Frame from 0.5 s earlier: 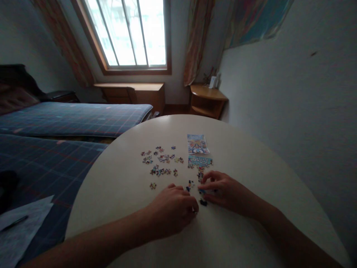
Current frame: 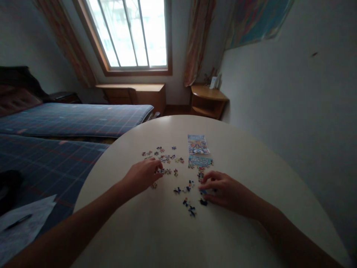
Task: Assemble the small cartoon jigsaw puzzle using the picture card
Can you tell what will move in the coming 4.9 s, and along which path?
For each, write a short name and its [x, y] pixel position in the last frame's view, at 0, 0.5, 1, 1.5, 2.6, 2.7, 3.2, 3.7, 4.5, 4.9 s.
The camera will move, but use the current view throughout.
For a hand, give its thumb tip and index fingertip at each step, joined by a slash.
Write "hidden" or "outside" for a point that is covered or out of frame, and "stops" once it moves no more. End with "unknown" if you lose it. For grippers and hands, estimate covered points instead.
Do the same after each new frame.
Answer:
light blue patterned puzzle piece: hidden [156, 172] [160, 179] [164, 186] [205, 229] stops
left hand: [160, 175]/[161, 171] [157, 176]/[157, 172] [158, 180]/[160, 179] [161, 188]/[164, 188] [145, 159]/[146, 157] [145, 160]/[146, 158] [149, 161]/[150, 162] [149, 162]/[150, 162] [182, 188]/[183, 189] [149, 165]/[147, 156]
right hand: [205, 198]/[198, 191] [206, 197]/[198, 188] [206, 198]/[200, 194] [206, 199]/[201, 195] [206, 201]/[202, 198] [206, 201]/[202, 198] [206, 201]/[202, 197] [206, 201]/[202, 197] [208, 197]/[210, 199] [218, 196]/[225, 200]

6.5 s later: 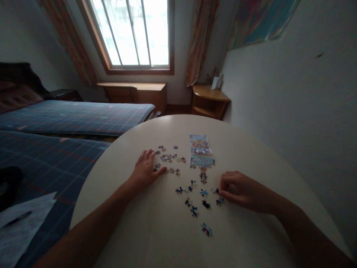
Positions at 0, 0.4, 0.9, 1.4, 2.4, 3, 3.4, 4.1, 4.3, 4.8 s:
left hand: [163, 168]/[155, 153] [167, 163]/[167, 152] [171, 164]/[170, 161] [178, 171]/[180, 159] [181, 172]/[184, 169] [180, 174]/[184, 172] [181, 176]/[182, 176] [204, 194]/[198, 191] [205, 200]/[200, 191] [190, 183]/[181, 165]
right hand: [218, 193]/[226, 197] [218, 194]/[226, 198] [218, 193]/[226, 197] [218, 193]/[227, 198] [216, 193]/[227, 198] [216, 192]/[227, 197] [216, 192]/[227, 198] [201, 195]/[204, 201] [204, 193]/[208, 199] [220, 179]/[221, 182]

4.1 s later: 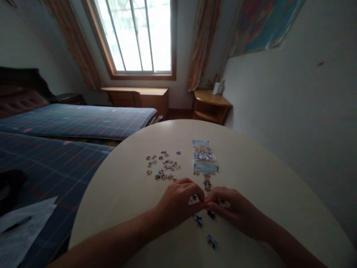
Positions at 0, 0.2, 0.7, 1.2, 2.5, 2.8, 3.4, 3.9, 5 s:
left hand: [208, 204]/[202, 200] [210, 210]/[204, 200] [194, 191]/[184, 171] [202, 218]/[202, 185] [203, 231]/[205, 192] [202, 228]/[203, 191] [193, 220]/[197, 216] [201, 231]/[207, 228] [195, 236]/[206, 223]
right hand: [206, 205]/[209, 211] [209, 202]/[213, 209] [225, 187]/[225, 191] [224, 192]/[228, 196] [226, 193]/[231, 198] [225, 193]/[231, 198] [222, 194]/[223, 197] [216, 218]/[212, 215] [225, 219]/[219, 216]

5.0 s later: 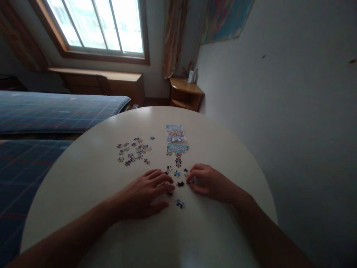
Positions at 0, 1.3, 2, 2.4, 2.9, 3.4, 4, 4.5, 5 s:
light blue patterned puzzle piece: [180, 204] [194, 174] hidden hidden hidden hidden hidden hidden hidden
dark navy puzzle piece: [181, 184] [181, 184] [177, 187] [180, 188] [175, 193] stops
left hand: [167, 203]/[176, 191] [167, 195]/[167, 191] [174, 190]/[172, 186] [174, 211]/[183, 191] [158, 179]/[164, 175] [159, 183]/[166, 180] [161, 186]/[171, 180] [164, 198]/[179, 183] [166, 200]/[180, 184]
right hand: [191, 185]/[187, 184] [198, 182]/[198, 180] [180, 186]/[179, 187] [187, 177]/[186, 176] [189, 177]/[187, 174] [178, 181]/[176, 174] [180, 181]/[177, 175] [188, 175]/[185, 169] [187, 177]/[187, 171]

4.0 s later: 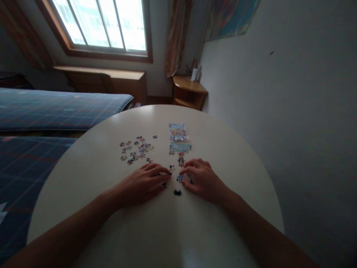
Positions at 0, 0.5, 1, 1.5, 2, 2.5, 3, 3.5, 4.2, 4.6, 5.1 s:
left hand: [163, 185]/[173, 180] [167, 197]/[181, 183] [168, 200]/[182, 184] [168, 200]/[183, 184] [170, 189]/[180, 178] [172, 171]/[172, 175] [172, 174]/[173, 177] [174, 175]/[172, 176] [174, 179]/[175, 178] [171, 180]/[173, 182] [171, 181]/[175, 181]
right hand: [183, 181]/[180, 175] [190, 175]/[188, 169] [190, 177]/[190, 171] [188, 177]/[184, 175] [184, 178]/[181, 178] [178, 185]/[168, 183] [177, 180]/[174, 173] [177, 179]/[177, 177] [182, 175]/[181, 175] [183, 182]/[179, 180] [181, 182]/[178, 182]

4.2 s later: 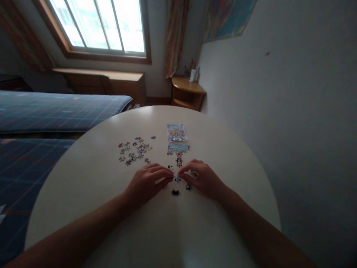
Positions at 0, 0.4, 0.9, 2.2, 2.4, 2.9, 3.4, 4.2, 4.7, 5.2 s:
left hand: [172, 179]/[173, 178] [169, 180]/[172, 182] [169, 181]/[173, 181] [159, 175]/[161, 173] [163, 178]/[165, 174] [163, 175]/[163, 175] [167, 177]/[167, 178] [171, 194]/[177, 184] [171, 193]/[176, 183] [164, 190]/[175, 182]
right hand: [180, 175]/[179, 175] [181, 182]/[178, 180] [179, 183]/[176, 182] [180, 179]/[177, 179] [181, 178]/[178, 177] [178, 179]/[175, 178] [174, 180]/[171, 172] [183, 174]/[180, 174] [183, 176]/[180, 176] [191, 182]/[190, 177]

